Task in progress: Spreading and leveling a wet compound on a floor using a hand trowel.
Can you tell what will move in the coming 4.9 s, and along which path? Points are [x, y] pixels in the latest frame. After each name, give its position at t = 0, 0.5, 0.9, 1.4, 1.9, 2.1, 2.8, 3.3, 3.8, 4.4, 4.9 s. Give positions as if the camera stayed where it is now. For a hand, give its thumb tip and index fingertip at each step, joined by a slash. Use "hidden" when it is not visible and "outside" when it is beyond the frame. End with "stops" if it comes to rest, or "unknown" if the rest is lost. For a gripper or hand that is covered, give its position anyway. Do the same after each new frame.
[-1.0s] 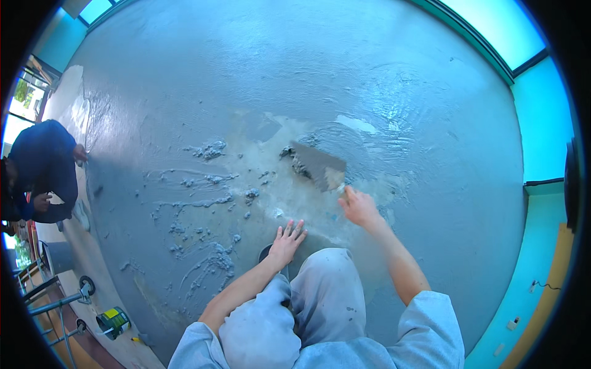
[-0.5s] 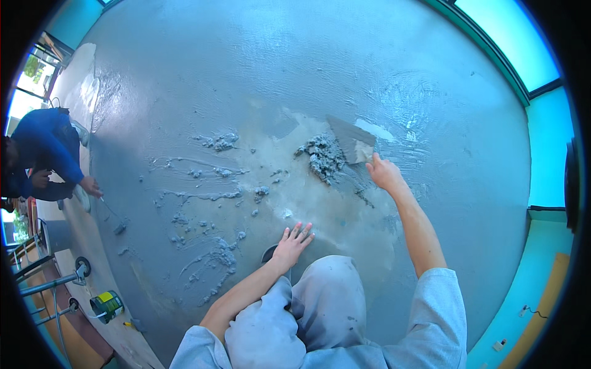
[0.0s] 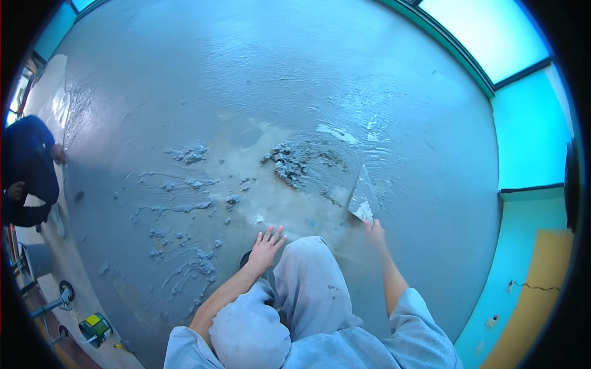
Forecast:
pointed metal hand trowel with wooden handle: [362, 201] [306, 161] [310, 183] [341, 184] [311, 183] [327, 184] [336, 201] [321, 182] [367, 203] [302, 165] [335, 196]
right hand: [367, 219]/[373, 221] [311, 169]/[310, 179] [329, 206]/[335, 195] [348, 202]/[354, 200] [330, 208]/[339, 200] [340, 205]/[348, 198] [347, 221]/[358, 214] [338, 202]/[348, 198] [361, 234]/[370, 227] [324, 193]/[322, 181] [321, 221]/[334, 210]

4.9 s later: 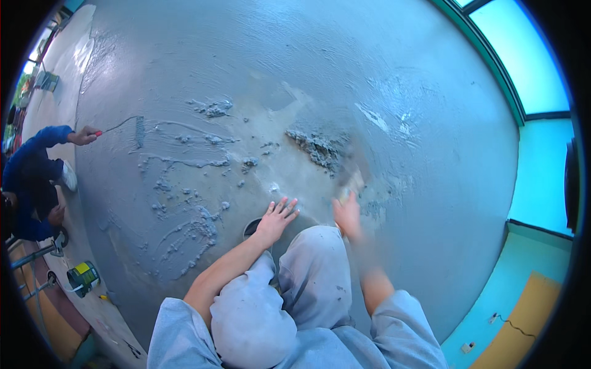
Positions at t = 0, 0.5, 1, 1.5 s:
pointed metal hand trowel with wooden handle: [352, 179] [318, 148] [322, 157] [329, 155]
right hand: [333, 202]/[348, 193] [324, 173]/[326, 175] [330, 181]/[336, 182] [334, 181]/[339, 183]

